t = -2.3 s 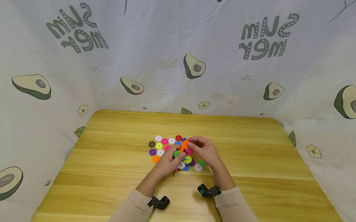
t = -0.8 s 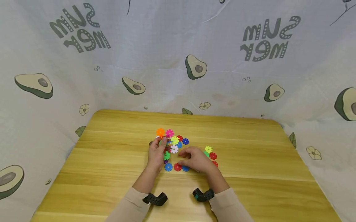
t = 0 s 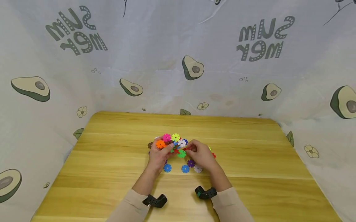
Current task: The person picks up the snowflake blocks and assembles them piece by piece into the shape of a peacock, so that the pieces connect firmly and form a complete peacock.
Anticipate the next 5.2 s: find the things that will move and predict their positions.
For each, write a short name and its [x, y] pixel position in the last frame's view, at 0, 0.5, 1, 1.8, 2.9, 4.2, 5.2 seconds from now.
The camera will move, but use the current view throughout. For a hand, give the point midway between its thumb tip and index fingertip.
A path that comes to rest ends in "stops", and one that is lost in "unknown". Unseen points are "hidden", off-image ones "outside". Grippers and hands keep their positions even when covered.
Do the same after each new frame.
multicolored snowflake block assembly: [174, 146] [182, 155] [181, 155] [177, 148] [176, 149] [180, 157] [180, 159]
orange snowflake block: [161, 144] [169, 151] [169, 150] [164, 149] [167, 159] [169, 164] hidden
red snowflake block: [188, 147] [191, 139] [190, 141] [178, 134] [170, 135] [182, 143] [181, 144]
light blue snowflake block: [185, 168] [185, 168] [185, 168] [185, 168] [184, 165] [186, 144] [185, 147]
left hand: [177, 142] [186, 150] [184, 150] [180, 146] [179, 146] [185, 152] [185, 155]
right hand: [192, 151] [199, 139] [198, 140] [195, 148] [190, 166] [194, 143] [192, 146]

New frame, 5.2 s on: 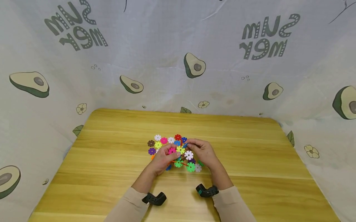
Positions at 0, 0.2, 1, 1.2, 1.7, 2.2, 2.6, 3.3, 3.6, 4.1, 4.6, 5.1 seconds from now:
multicolored snowflake block assembly: [181, 157] [181, 158] [183, 158] [180, 155] [179, 153] [177, 147] [179, 148] [175, 146] [173, 149] stops
orange snowflake block: hidden hidden hidden hidden hidden [165, 150] [167, 151] [163, 144] [165, 137] [170, 136] stops
red snowflake block: [181, 143] [182, 144] hidden hidden hidden [176, 133] [179, 135] [183, 135] [185, 146] [188, 151] [186, 150] [186, 149]
light blue snowflake block: [185, 146] [185, 147] [187, 148] hidden hidden hidden [184, 139] [185, 141] [183, 151] [184, 156] [183, 155] [182, 158]
purple snowflake block: [192, 161] [192, 161] [192, 161] [192, 161] [192, 161] [192, 161] [192, 161] [191, 159] [191, 143] [187, 145] [185, 147] [185, 149]
left hand: [186, 153] [185, 155] [189, 155] [187, 153] [187, 150] [183, 145] [184, 146] [179, 143] [179, 141] [181, 144] [178, 142] [181, 144]
right hand: [193, 145] [192, 146] [188, 146] [183, 152] [184, 150] [202, 129] [204, 129] [197, 161] [199, 144] [194, 145] [193, 146] [192, 149]

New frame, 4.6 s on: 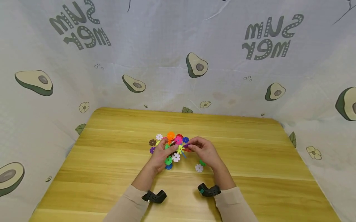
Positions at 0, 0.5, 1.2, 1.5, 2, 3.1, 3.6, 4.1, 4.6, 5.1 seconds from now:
red snowflake block: [187, 150] [187, 148] [186, 146] [187, 149] [187, 152] [188, 159] [188, 159] [189, 152] [190, 145] [191, 149]
light blue snowflake block: [184, 155] [183, 158] [186, 151] [186, 154] [185, 156] [184, 163] [184, 163] [186, 156] [190, 150] [191, 153]
yellow snowflake block: [209, 148] [209, 148] [209, 148] [209, 147] [197, 141] [187, 143] [186, 143] [183, 139] [179, 135] [182, 137]
green snowflake block: hidden hidden [204, 154] [204, 154] [204, 154] [204, 154] [204, 154] [204, 154] [203, 154] [198, 146]
left hand: [179, 142] [182, 144] [180, 141] [183, 142] [183, 144] [185, 146] [185, 146] [184, 144] [184, 146] [186, 148]
right hand: [194, 146] [193, 149] [213, 143] [215, 149] [206, 142] [196, 144] [195, 145] [203, 141] [208, 154] [206, 145]

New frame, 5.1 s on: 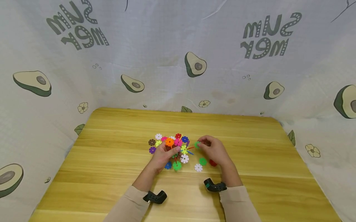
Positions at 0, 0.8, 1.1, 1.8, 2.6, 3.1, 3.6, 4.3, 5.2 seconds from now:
multicolored snowflake block assembly: [178, 151] [179, 154] [178, 154] [176, 152] [178, 156] [177, 156] [177, 155] [173, 144] [169, 139]
orange snowflake block: [170, 142] [173, 143] [173, 144] [175, 140] [181, 143] [180, 143] [178, 143] [164, 135] [158, 135]
red snowflake block: [190, 148] [193, 154] [192, 156] [187, 157] [187, 166] [186, 166] [185, 166] [184, 136] [179, 132]
light blue snowflake block: [190, 153] [191, 159] [190, 160] [185, 160] [183, 169] [181, 168] [180, 168] hidden [182, 136]
purple snowflake block: [188, 144] [190, 150] [190, 151] [187, 151] [190, 161] [187, 161] [186, 161] hidden [175, 129]
yellow snowflake block: [181, 136] [186, 140] [185, 141] [186, 141] [191, 150] [190, 151] [189, 152] [176, 129] [167, 126]
green snowflake block: [197, 145] [188, 144] [188, 146] [189, 150] [191, 155] [189, 157] [187, 158] hidden [172, 128]
green snowflake block: [203, 162] [203, 162] [203, 162] [202, 160] [193, 145] [188, 146] [187, 147] [172, 130] [163, 127]
white snowflake block: [199, 168] [199, 168] [199, 168] [199, 168] [199, 168] [199, 168] [199, 168] [199, 168] [191, 146]
left hand: [186, 148] [187, 147] [187, 149] [185, 145] [188, 148] [188, 149] [187, 149] [176, 138] [171, 136]
right hand: [205, 144] [198, 145] [197, 147] [206, 159] [202, 144] [197, 146] [196, 147] [203, 158] [197, 147]

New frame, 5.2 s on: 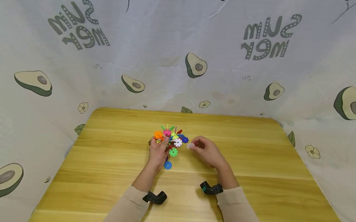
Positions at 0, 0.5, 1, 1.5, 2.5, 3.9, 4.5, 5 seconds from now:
orange snowflake block: [159, 135] [161, 139] [162, 139] [161, 141] [160, 140] [158, 143] stops
yellow snowflake block: [167, 126] [168, 128] [169, 128] [166, 129] [165, 129] [161, 130] stops
green snowflake block: [172, 128] [172, 130] [174, 130] [171, 129] [170, 129] [166, 131] stops
green snowflake block: [163, 128] [163, 130] [164, 130] [162, 132] [161, 131] [158, 134] [159, 133] [162, 131]
white snowflake block: [191, 146] [188, 141] [188, 142] [189, 139] [187, 139] stops
red snowflake block: [213, 164] [213, 164] [213, 164] [213, 164] [198, 148] [187, 142] stops
left hand: [171, 136] [176, 138] [178, 138] [181, 141] stops
right hand: [197, 147] [196, 142] [196, 144] [206, 145] [204, 149] [195, 145] stops

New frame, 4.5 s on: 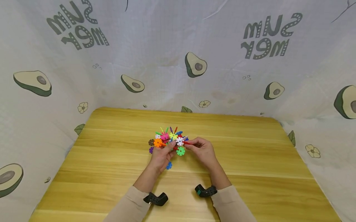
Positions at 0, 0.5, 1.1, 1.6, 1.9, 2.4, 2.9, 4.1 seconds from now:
orange snowflake block: [158, 143] [158, 144] [162, 136] [161, 135] [161, 135] [161, 135] [161, 135] [155, 136]
red snowflake block: [176, 129] [174, 128] [183, 133] [181, 134] [182, 135] [181, 136] [182, 136] [174, 126]
purple snowflake block: [171, 129] [170, 128] [179, 130] [177, 131] [178, 132] [178, 132] [178, 132] [169, 125]
yellow snowflake block: [162, 130] [160, 130] [171, 126] [170, 126] [171, 127] [171, 127] [171, 127] [161, 124]
green snowflake block: [167, 130] [165, 129] [176, 128] [174, 129] [174, 130] [175, 130] [175, 130] [166, 126]
green snowflake block: [159, 133] [162, 131] [166, 128] [165, 128] [166, 129] [166, 128] [167, 128] [157, 127]
white snowflake block: [186, 138] [185, 137] [187, 145] [184, 147] [184, 148] [183, 149] [183, 151] [179, 138]
red snowflake block: [187, 142] [186, 143] [183, 148] [181, 152] [181, 153] [179, 154] [178, 155] [179, 143]
red snowflake block: [190, 145] [190, 145] [191, 144] [188, 143] [185, 144] [184, 144] [183, 146] [179, 134]
left hand: [180, 140] [181, 140] [180, 141] [174, 139] [171, 139] [171, 139] [174, 139] [175, 137]

